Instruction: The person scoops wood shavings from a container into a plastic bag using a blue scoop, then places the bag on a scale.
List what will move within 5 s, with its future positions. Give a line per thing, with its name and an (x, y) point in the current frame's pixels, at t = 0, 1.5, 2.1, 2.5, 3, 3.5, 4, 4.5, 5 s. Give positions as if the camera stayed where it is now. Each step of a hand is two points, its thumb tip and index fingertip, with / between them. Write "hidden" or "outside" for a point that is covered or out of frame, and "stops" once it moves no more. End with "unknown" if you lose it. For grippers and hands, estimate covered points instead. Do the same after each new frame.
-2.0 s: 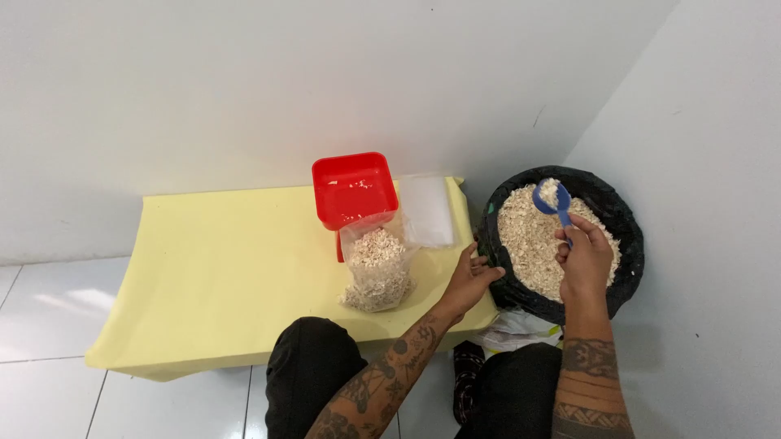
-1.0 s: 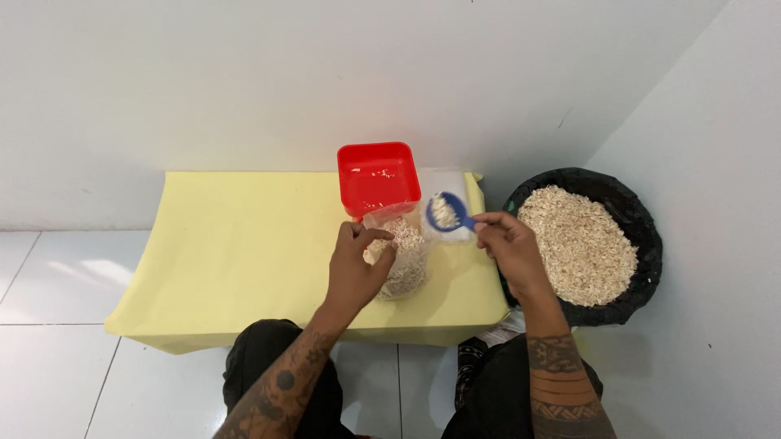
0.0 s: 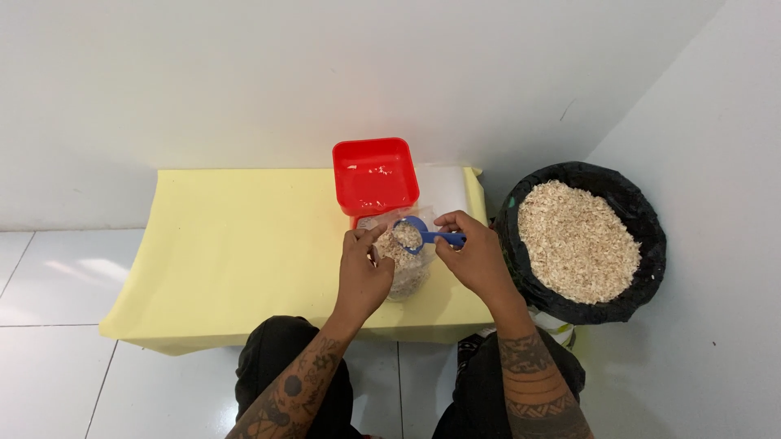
blue plastic scoop: (422, 237) (411, 230) (410, 227) (415, 223) (425, 220) (480, 200) (578, 222) (606, 247) (608, 249)
left hand: (384, 265)/(384, 230) (384, 260)/(379, 222) (382, 259)/(377, 223) (380, 259)/(375, 224) (383, 260)/(375, 222) (443, 261)/(446, 239) (482, 284)/(494, 263) (507, 270)/(505, 237) (528, 248)/(520, 227)
right hand: (439, 242)/(436, 227) (419, 235)/(408, 230) (421, 231)/(413, 227) (426, 223)/(418, 219) (445, 213)/(444, 206) (527, 195)/(517, 191) (631, 219)/(618, 216) (648, 237)/(641, 238) (630, 241)/(624, 236)

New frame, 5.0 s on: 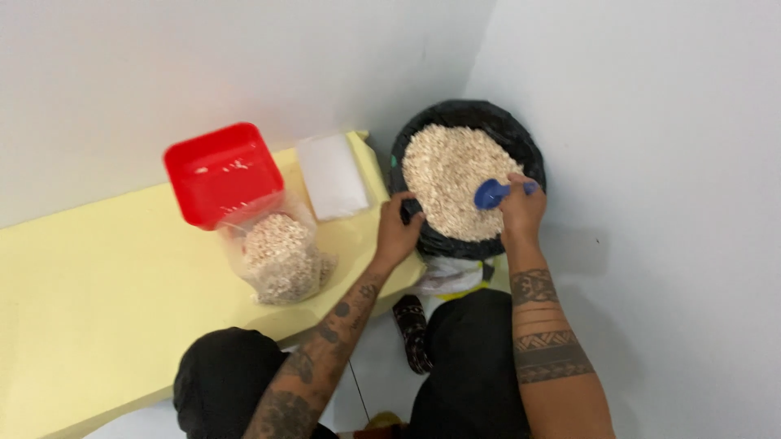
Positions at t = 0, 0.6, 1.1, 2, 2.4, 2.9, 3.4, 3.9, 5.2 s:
blue plastic scoop: (498, 193) (476, 188) (486, 191) (493, 176) (460, 163) (321, 172) (248, 198) (231, 222) (285, 202)
clear plastic bag of wood shavings: (279, 251) (279, 251) (279, 251) (279, 251) (279, 251) (268, 256) (272, 257) (271, 262) (261, 266)
left hand: (422, 214)/(412, 195) (419, 222)/(411, 200) (418, 227)/(413, 201) (423, 222)/(409, 202) (392, 223)/(383, 192) (230, 247)/(220, 229) (231, 265)/(223, 233) (227, 271)/(221, 233) (236, 254)/(207, 225)
right hand: (513, 180)/(509, 176) (495, 178)/(487, 174) (512, 184)/(508, 177) (533, 177)/(529, 175) (511, 163)/(503, 162) (380, 156)/(373, 153) (309, 172)/(302, 168) (282, 191)/(276, 189) (362, 176)/(346, 173)

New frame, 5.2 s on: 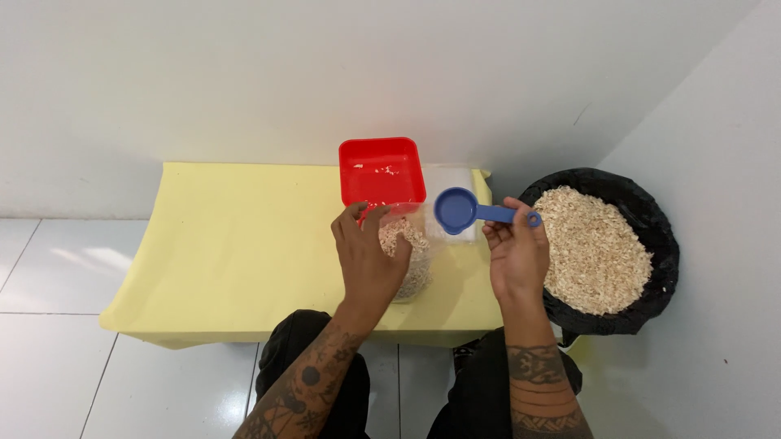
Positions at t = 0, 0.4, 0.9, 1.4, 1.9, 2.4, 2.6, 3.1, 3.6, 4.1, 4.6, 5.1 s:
blue plastic scoop: (471, 211) (533, 218) (551, 259) (557, 266) stops
left hand: (399, 240)/(389, 209) (473, 277)/(483, 260) (501, 290)/(503, 281) (502, 288)/(508, 276) (495, 294)/(503, 269) (480, 326)/(489, 308) (453, 318)/(460, 305) (395, 270)/(395, 247) (386, 243)/(381, 230) (390, 261)/(391, 226) stops
right hand: (527, 208)/(509, 201) (594, 227)/(575, 220) (552, 276)/(550, 262) (545, 299)/(549, 273) (536, 295)/(543, 274) (526, 272)/(532, 261) (498, 278)/(493, 269) (444, 262)/(452, 234) (423, 236)/(424, 230) (447, 237)/(432, 218) (456, 238)/(441, 224) (460, 238)/(444, 226)

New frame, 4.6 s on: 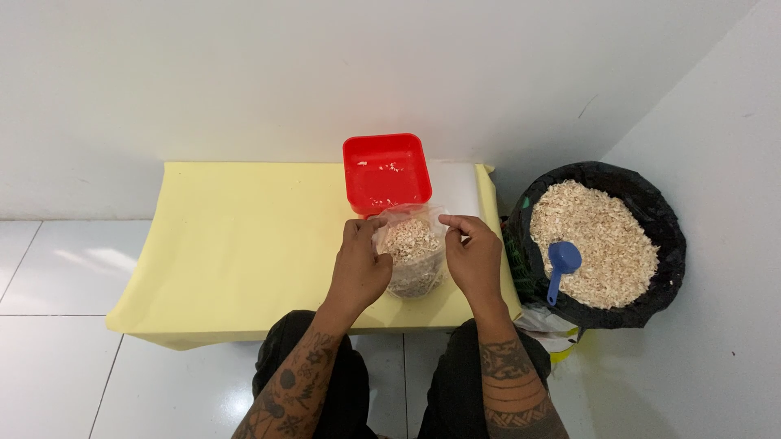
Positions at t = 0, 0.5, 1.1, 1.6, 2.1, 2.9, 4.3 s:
clear plastic bag of wood shavings: (410, 250) (412, 254) (415, 255) (421, 255) (421, 250) (426, 242) (389, 114)
left hand: (382, 263)/(385, 226) (385, 263)/(390, 225) (385, 265)/(377, 215) (421, 293)/(379, 227) (394, 307)/(377, 252) (415, 300)/(394, 265) (350, 119)/(348, 124)
right hand: (456, 234)/(439, 220) (460, 234)/(443, 222) (469, 229)/(466, 216) (446, 286)/(439, 253) (444, 292)/(441, 261) (446, 284)/(452, 243) (390, 165)/(401, 146)

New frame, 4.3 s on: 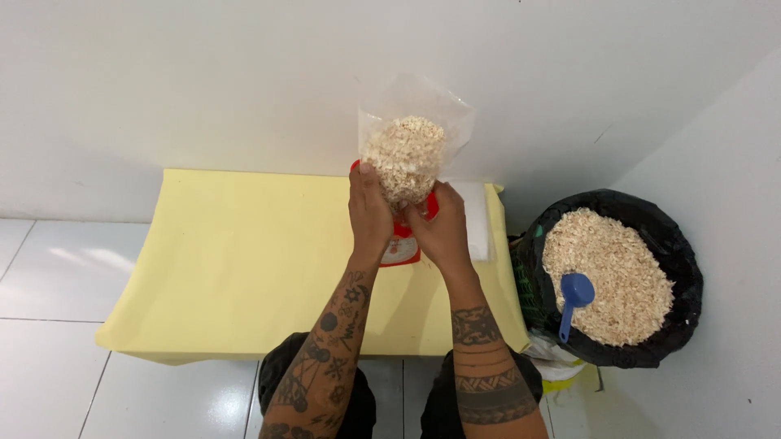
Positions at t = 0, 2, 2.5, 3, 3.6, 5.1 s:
clear plastic bag of wood shavings: (406, 151) (418, 162) (418, 162) (418, 158) (421, 155) (472, 252)
left hand: (366, 160)/(362, 157) (339, 191)/(326, 182) (371, 175)/(357, 160) (392, 173)/(370, 168) (404, 190)/(376, 170) (444, 327)/(419, 268)
right hand: (404, 202)/(417, 182) (584, 399)/(604, 389) (492, 189)/(472, 186) (452, 183)/(440, 175) (446, 191)/(442, 175) (493, 292)/(494, 255)

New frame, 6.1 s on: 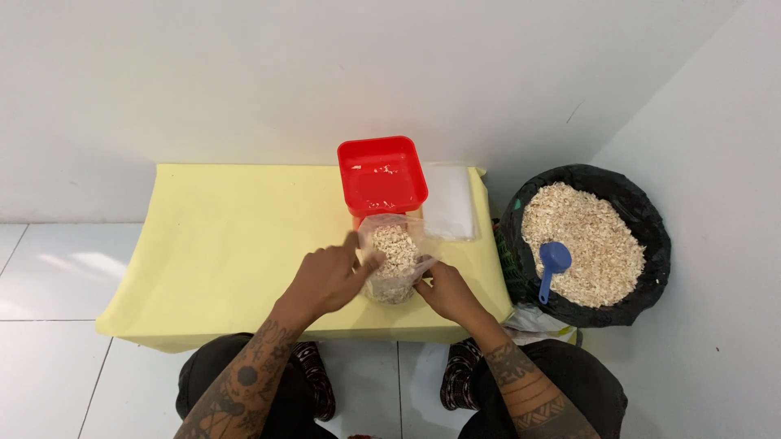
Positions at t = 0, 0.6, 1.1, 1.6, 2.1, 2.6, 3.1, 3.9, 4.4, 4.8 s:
left hand: (381, 262)/(355, 254) (354, 252)/(357, 242) (353, 261)/(364, 232) (353, 261)/(361, 229) (355, 261)/(363, 229) (377, 233)/(365, 220) (399, 224)/(384, 209) (467, 250)/(467, 256) (516, 286)/(517, 264) (524, 321)/(529, 282)
right hand: (417, 280)/(414, 263) (444, 247)/(446, 242) (420, 248)/(420, 237) (436, 249)/(420, 231) (431, 246)/(420, 224) (415, 226)/(413, 215) (430, 212)/(429, 200) (568, 208)/(528, 221) (541, 271)/(555, 269) (531, 284)/(551, 268)

